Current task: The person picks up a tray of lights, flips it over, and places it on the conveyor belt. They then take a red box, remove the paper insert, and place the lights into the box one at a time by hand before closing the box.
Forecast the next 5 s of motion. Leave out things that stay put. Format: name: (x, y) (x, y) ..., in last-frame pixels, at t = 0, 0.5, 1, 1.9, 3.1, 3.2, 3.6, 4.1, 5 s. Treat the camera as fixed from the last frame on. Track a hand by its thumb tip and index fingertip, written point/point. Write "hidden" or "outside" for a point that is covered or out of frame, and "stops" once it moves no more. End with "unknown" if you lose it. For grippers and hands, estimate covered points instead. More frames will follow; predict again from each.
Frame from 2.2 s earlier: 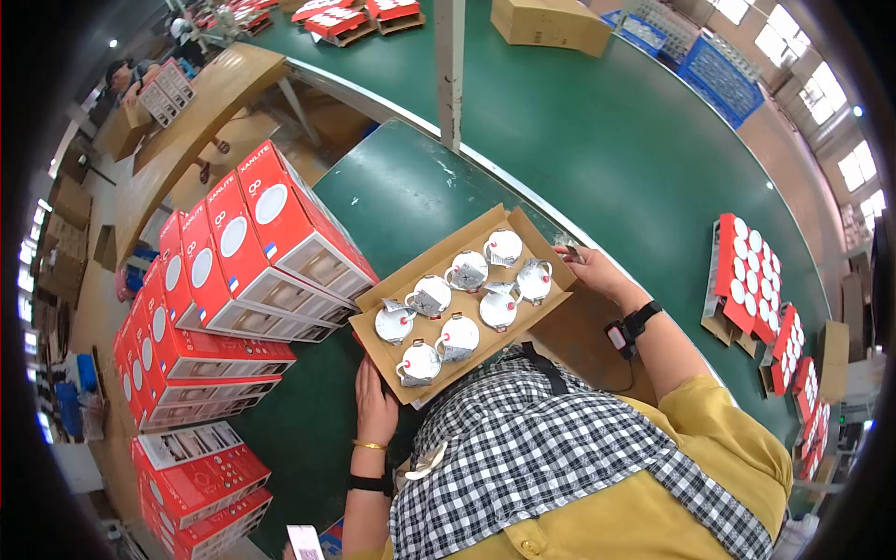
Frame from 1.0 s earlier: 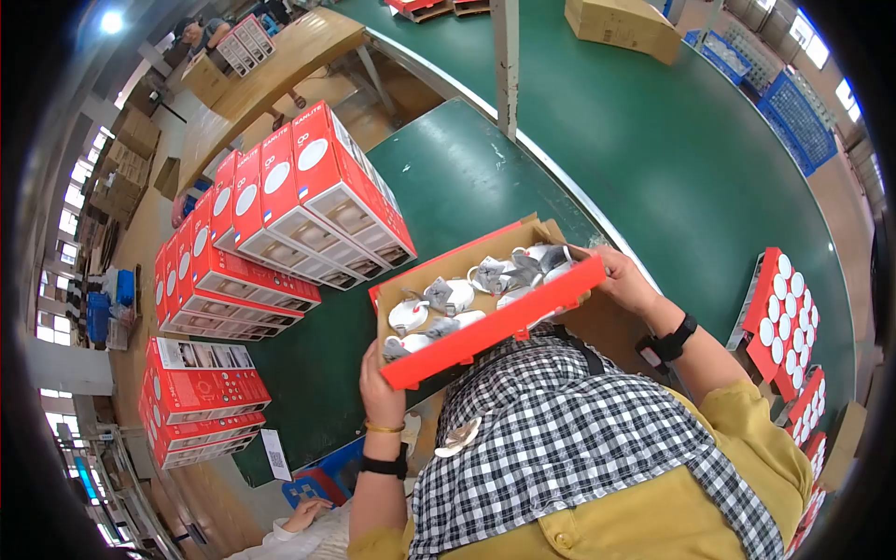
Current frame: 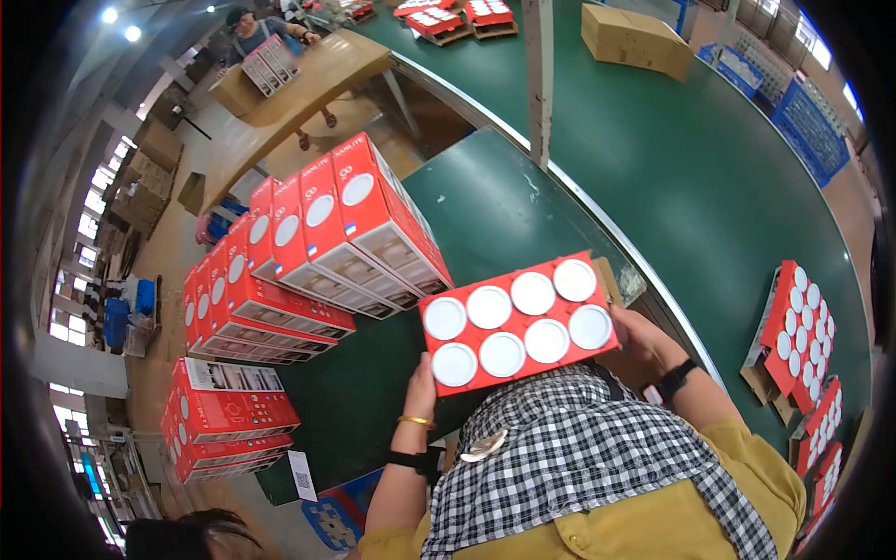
red cardboard tray of eight lights: (518, 322) (619, 245) (659, 171) (639, 138) stops
red product box: (606, 284) (613, 294) (653, 220) (657, 198) stops
red product box: (388, 217) (388, 217) (394, 210) (508, 275) (528, 285) (506, 287) (526, 320) (535, 314) (548, 285)
small metal blade tool: hidden hidden hidden (576, 268) (587, 308) (633, 272) (591, 273) (588, 276) (600, 233)
left hand: (422, 353)/(437, 354) (424, 258)/(401, 234) (446, 237)/(407, 203) (542, 341)/(542, 315) (544, 355)/(548, 322) (504, 355)/(495, 312) (526, 346)/(542, 314) (537, 339)/(528, 319) (551, 345)/(553, 330)
right hand: (609, 305)/(599, 322) (673, 292)/(665, 285) (681, 210)/(673, 222) (589, 274)/(580, 281) (601, 310)/(593, 316) (643, 285)/(622, 276) (585, 305)/(568, 263) (589, 296)/(574, 262) (607, 254)/(593, 227)

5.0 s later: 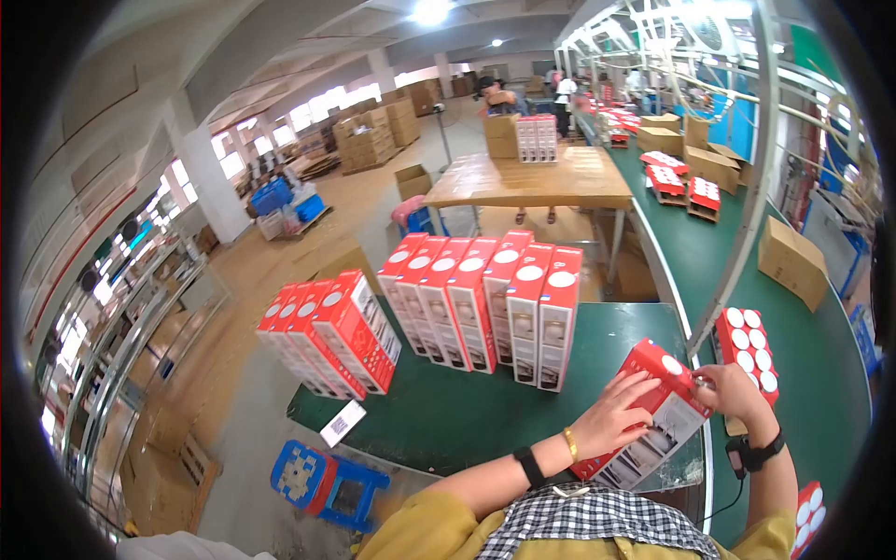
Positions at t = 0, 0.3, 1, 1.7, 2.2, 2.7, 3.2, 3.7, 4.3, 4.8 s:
red product box: (647, 417) (663, 433) (648, 456) (661, 459) (646, 457) (639, 459) (666, 456) (655, 458) (651, 459) (658, 474)
small metal blade tool: (701, 382) (693, 431) (669, 507) (695, 500) (686, 471) (683, 465) (697, 453) (691, 449) (675, 499) (686, 520)
left hand: (643, 426)/(652, 414) (582, 444)/(583, 418) stops
right hand: (699, 394)/(699, 379) (735, 428)/(731, 442) (662, 505)/(660, 499) (687, 502)/(694, 494) (683, 474)/(684, 472) (672, 468)/(675, 466) (687, 458)/(683, 456) (685, 457)/(685, 450) (671, 505)/(663, 493) (683, 528)/(677, 521)

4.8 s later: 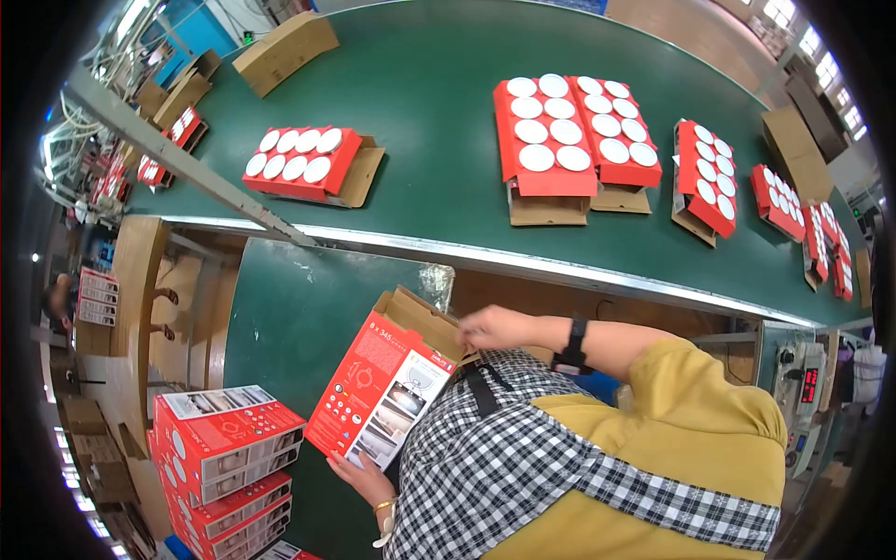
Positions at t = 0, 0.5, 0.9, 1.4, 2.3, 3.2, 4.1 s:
red cardboard tray of eight lights: (437, 335) (426, 319) (453, 328) (458, 325) (474, 311) (489, 303) (492, 295)
white paper leaflet: hidden hidden hidden (455, 315) (455, 315) (456, 244) (407, 389)
small metal blade tool: (463, 332) (443, 319) hidden hidden hidden hidden hidden
left hand: (361, 452)/(331, 449) (428, 343)/(411, 335) (441, 348)/(433, 345) (426, 365)/(419, 362) (422, 364)/(416, 361) (423, 327)/(421, 299) (406, 342)/(389, 313)
right hand: (473, 340)/(461, 343) (440, 331)/(447, 329) (472, 343)/(471, 333) (516, 299)/(515, 287) (522, 268)/(521, 275) (537, 252)/(526, 253) (558, 248)/(539, 234)

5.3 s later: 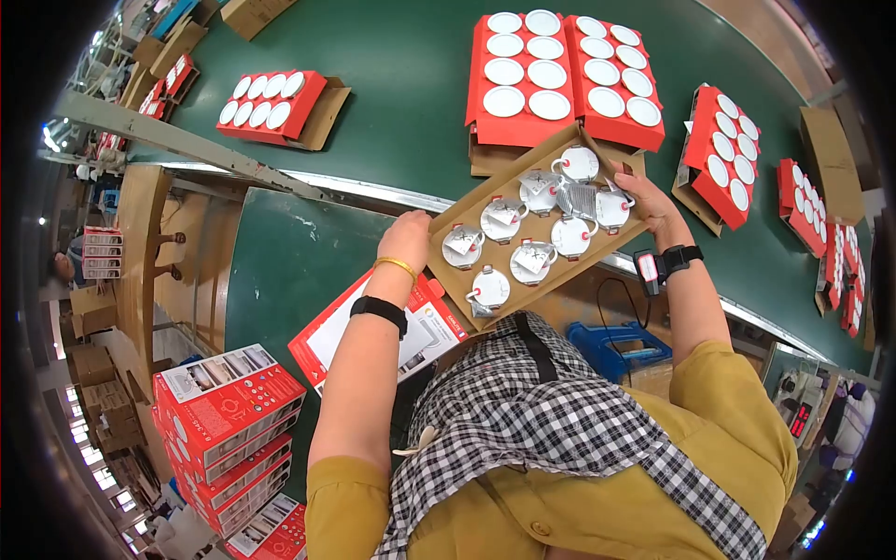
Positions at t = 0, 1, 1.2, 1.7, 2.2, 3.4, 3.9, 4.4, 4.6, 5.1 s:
red cardboard tray of eight lights: (535, 227) (401, 298) (411, 298) (408, 331) (410, 312) (419, 314) stops
left hand: (427, 229)/(423, 221) (296, 336)/(292, 325) (307, 329)/(302, 316) (325, 404)/(324, 385) (383, 414)/(378, 410) (400, 400)/(398, 395) (404, 397)/(401, 393) (343, 393)/(339, 389) stops
right hand: (616, 173)/(601, 162) (453, 270)/(447, 239) (455, 266)/(456, 241) (430, 279)/(434, 259) (422, 293)/(437, 252) (418, 367)/(407, 349) (424, 364)/(411, 348) (391, 387)/(371, 390) (390, 381)/(368, 381) (386, 384)/(369, 383)

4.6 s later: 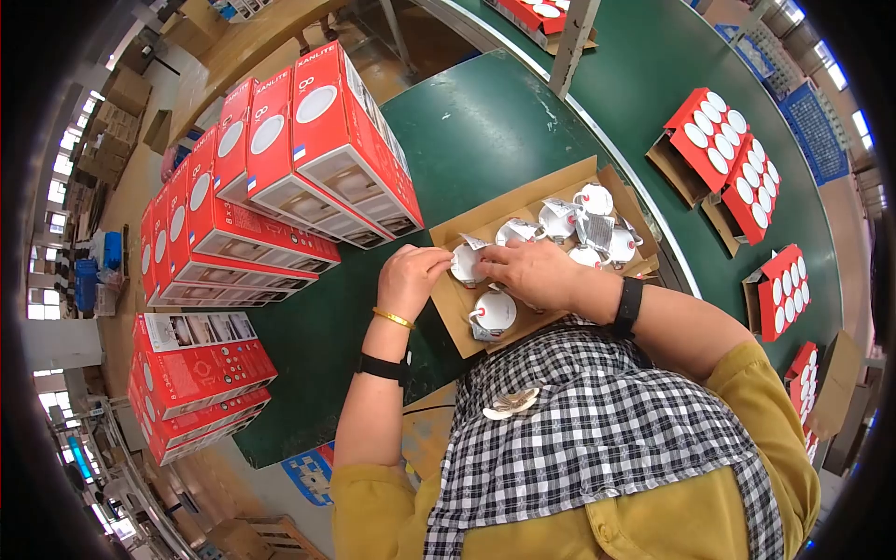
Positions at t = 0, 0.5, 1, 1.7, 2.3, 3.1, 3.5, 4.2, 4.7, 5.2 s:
small metal blade tool: hidden hidden hidden (549, 210) (580, 249) (589, 214) (593, 196) stops
left hand: (447, 265)/(446, 258) (451, 262)/(448, 259) (461, 243)/(459, 235) (512, 241)/(511, 237) (543, 291)/(541, 285) (553, 275)/(551, 270) (564, 222)/(562, 216) (567, 224)/(566, 220) stops
right hand: (509, 285)/(484, 270) (506, 284)/(484, 272) (538, 265)/(520, 240) (549, 260)/(539, 239) (577, 298)/(567, 274) (585, 276)/(575, 252) (592, 242)/(588, 218) (596, 249)/(593, 224) stops

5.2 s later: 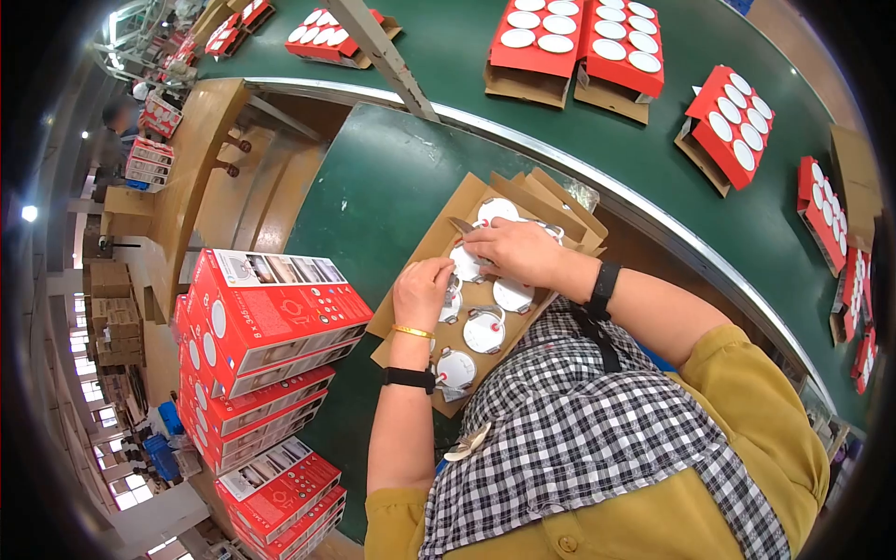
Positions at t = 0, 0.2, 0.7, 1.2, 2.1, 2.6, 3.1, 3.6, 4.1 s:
left hand: (450, 269)/(448, 266) (457, 267)/(453, 262) (497, 300)/(493, 295) (496, 297)/(493, 296) (518, 257)/(519, 252) (486, 242)/(484, 237) (498, 218)/(497, 211) (503, 244)/(498, 207) (497, 251)/(495, 212)
right hand: (487, 274)/(473, 251) (490, 276)/(473, 256) (533, 295)/(516, 279) (533, 294)/(523, 282) (563, 250)/(558, 241) (550, 226)/(548, 216) (537, 222)/(531, 216) (529, 228)/(527, 216) (521, 236)/(516, 221)

